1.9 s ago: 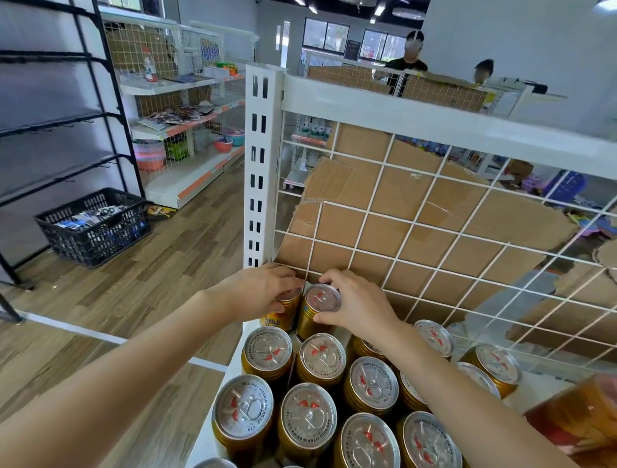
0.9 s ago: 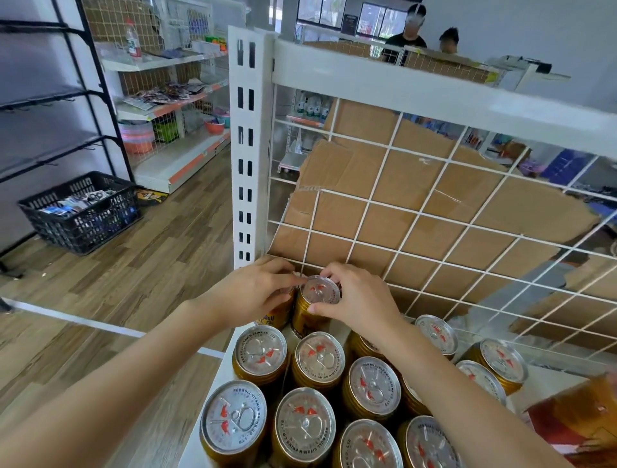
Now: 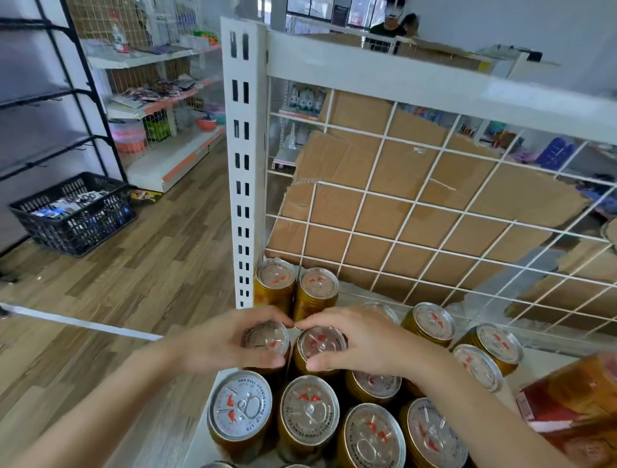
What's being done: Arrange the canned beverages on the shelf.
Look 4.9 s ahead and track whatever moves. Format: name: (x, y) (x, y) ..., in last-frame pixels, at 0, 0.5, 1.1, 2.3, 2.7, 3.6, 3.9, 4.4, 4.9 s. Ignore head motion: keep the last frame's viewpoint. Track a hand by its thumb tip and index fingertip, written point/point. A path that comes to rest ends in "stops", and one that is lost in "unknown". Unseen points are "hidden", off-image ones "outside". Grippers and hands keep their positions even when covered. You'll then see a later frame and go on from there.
gold drink can: (379, 315) (379, 315) (379, 315) (378, 330) (376, 324) (359, 314) (360, 304) (360, 304) (359, 315)
gold drink can: (428, 327) (428, 327) (428, 327) (426, 325) (417, 318) (398, 317) stops
gold drink can: (320, 351) (318, 356) (319, 367) stops
gold drink can: (421, 374) (421, 374) (421, 374) (421, 374) (421, 374) (421, 374) (426, 370) (435, 378) (438, 381)
left hand: (287, 357)/(298, 330) (285, 363)/(287, 338) (275, 288)/(282, 280) (382, 324)/(389, 297) (374, 328)/(392, 299) (372, 309)/(388, 283) (397, 385)/(404, 355) (389, 384)/(397, 355) (378, 306)/(389, 296)
right hand: (301, 360)/(290, 321) (299, 368)/(289, 331) (322, 285)/(316, 263) (399, 312)/(398, 282) (401, 319)/(403, 288) (404, 315)/(413, 306) (403, 371)/(394, 330) (424, 381)/(409, 340) (410, 318)/(412, 281)

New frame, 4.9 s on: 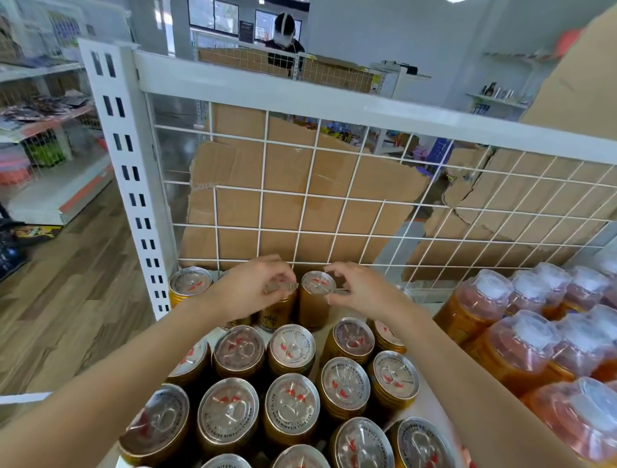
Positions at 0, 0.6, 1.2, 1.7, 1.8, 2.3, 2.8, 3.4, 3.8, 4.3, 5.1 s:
gold drink can: (277, 302) (278, 299) (277, 299) (276, 286) stops
gold drink can: (394, 303) (394, 303) (394, 303) (394, 303) (393, 303) (372, 296) (352, 294) stops
left hand: (291, 290)/(300, 279) (287, 300)/(295, 261) (287, 299)/(291, 260) (313, 290)/(315, 266) (324, 292)/(329, 269) (334, 304)/(327, 272) (332, 306)/(327, 270) (327, 302)/(327, 269) (329, 304)/(327, 270) stops
right hand: (321, 296)/(321, 264) (306, 295)/(315, 262) (307, 299)/(312, 273) (369, 269)/(378, 256) (378, 282)/(393, 275) (362, 292)/(368, 267) (344, 300)/(350, 268) (341, 292)/(355, 263) (351, 298)/(351, 264) (352, 296)/(352, 266) (356, 295)/(350, 269)

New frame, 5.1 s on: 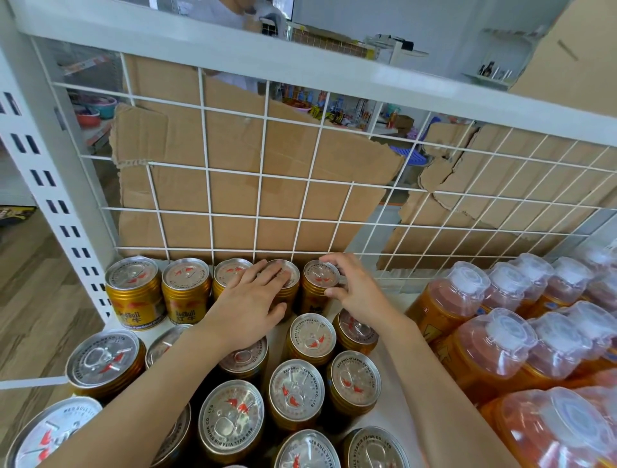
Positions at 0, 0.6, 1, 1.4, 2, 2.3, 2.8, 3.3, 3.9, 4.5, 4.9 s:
gold drink can: (107, 366) (106, 369) (106, 371) (110, 355) (111, 343) (116, 342) (119, 334) (126, 333) (130, 332) (134, 329) (136, 331)
gold drink can: (168, 346) (168, 346) (174, 365) (172, 351) (161, 341) stops
left hand: (286, 303)/(293, 263) (244, 277)/(252, 252) (128, 376)/(118, 324) (119, 345)/(119, 297) (120, 339)/(119, 285) (129, 337)/(124, 281) (123, 346)/(110, 298) (129, 346)/(115, 297) (126, 340)/(118, 292) (126, 340)/(120, 291) (149, 327)/(153, 281)
right hand: (323, 288)/(318, 258) (273, 271)/(268, 236) (178, 367)/(146, 323) (166, 349)/(154, 296) (150, 331)/(167, 276) (149, 336)/(168, 281) (151, 337)/(165, 283) (151, 345)/(165, 284) (155, 341)/(165, 287) (163, 337)/(165, 288) (166, 331)/(175, 277)

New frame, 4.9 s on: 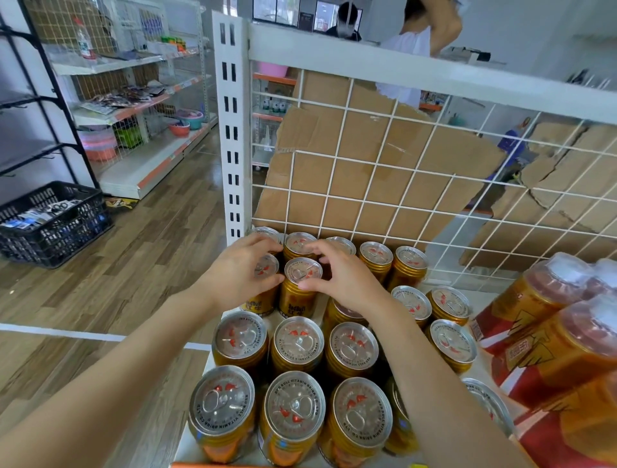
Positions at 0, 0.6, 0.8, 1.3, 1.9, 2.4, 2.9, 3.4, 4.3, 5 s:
gold drink can: (262, 284) (252, 276) stops
gold drink can: (342, 314) (345, 306) (346, 297) (346, 291) stops
gold drink can: (409, 307) (409, 307) (409, 307) (409, 307) (409, 307) (409, 307) (409, 307) (406, 308) (384, 294) (388, 289)
gold drink can: (446, 307) (446, 307) (446, 307) (446, 307) (446, 307) (446, 307) (446, 306) (446, 305) (423, 297) (429, 298)
left hand: (283, 275)/(285, 242) (319, 263)/(316, 237) (319, 261)/(315, 238) (319, 264)/(316, 241) (325, 271)/(316, 244) (325, 270)/(318, 245) (330, 268)/(323, 245) (434, 317)/(413, 291) (391, 296)/(402, 267) (423, 358)/(423, 327)
right hand: (297, 280)/(302, 241) (334, 304)/(334, 276) (342, 298)/(334, 266) (339, 286)/(337, 248) (340, 286)/(343, 249) (336, 290)/(336, 254) (377, 267)/(374, 248) (435, 299)/(451, 277) (411, 296)/(427, 260) (421, 335)/(425, 315)

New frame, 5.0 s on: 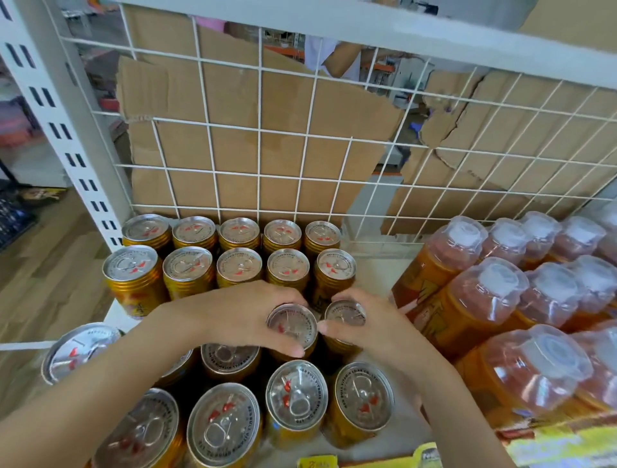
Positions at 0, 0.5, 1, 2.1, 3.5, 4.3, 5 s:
gold drink can: (287, 272) (287, 272) (287, 285) (286, 282) (286, 277) stops
gold drink can: (82, 355) (82, 355) (82, 355) (82, 355) (82, 355) (93, 359) (115, 328)
gold drink can: (175, 365) (175, 365) (175, 365) (175, 365) (175, 365) (167, 352) (172, 329)
gold drink can: (291, 334) (318, 349) stops
gold drink can: (343, 325) (370, 338) (378, 346) stops
left hand: (309, 349)/(319, 312) (334, 365)/(343, 327) (307, 282)/(305, 239) (287, 281)/(307, 235) (232, 287)/(238, 240) (75, 390)/(108, 324) (110, 327)/(119, 280)
right hand: (314, 321)/(328, 296) (342, 327)/(352, 310) (327, 275)/(341, 240) (321, 276)/(328, 241) (316, 268)/(327, 230) (160, 369)/(123, 318) (165, 328)/(152, 276)

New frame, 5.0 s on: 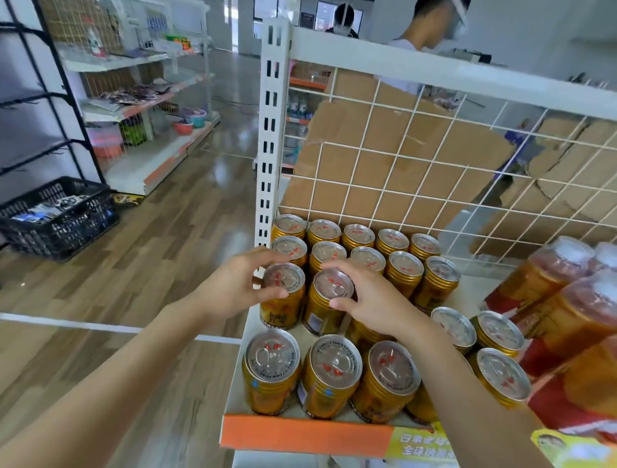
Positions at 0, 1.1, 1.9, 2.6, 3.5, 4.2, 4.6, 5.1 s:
gold drink can: (364, 333) (364, 333) (364, 333) (364, 333) (364, 333) (368, 323) (367, 309) (366, 307)
gold drink can: (450, 332) (450, 332) (450, 332) (450, 332) (450, 332) (443, 330) (421, 316) (417, 312)
left hand: (287, 291)/(293, 257) (287, 318)/(276, 272) (284, 320)/(277, 272) (298, 327)/(274, 269) (286, 293)/(273, 252) (391, 331)/(398, 295) (388, 311)/(397, 283) (388, 312)/(395, 281)
right hand: (326, 297)/(317, 257) (316, 296)/(329, 256) (316, 289)/(329, 258) (318, 293)/(330, 256) (353, 261)/(357, 246) (426, 326)/(426, 289) (407, 305)/(410, 275) (402, 304)/(407, 271)

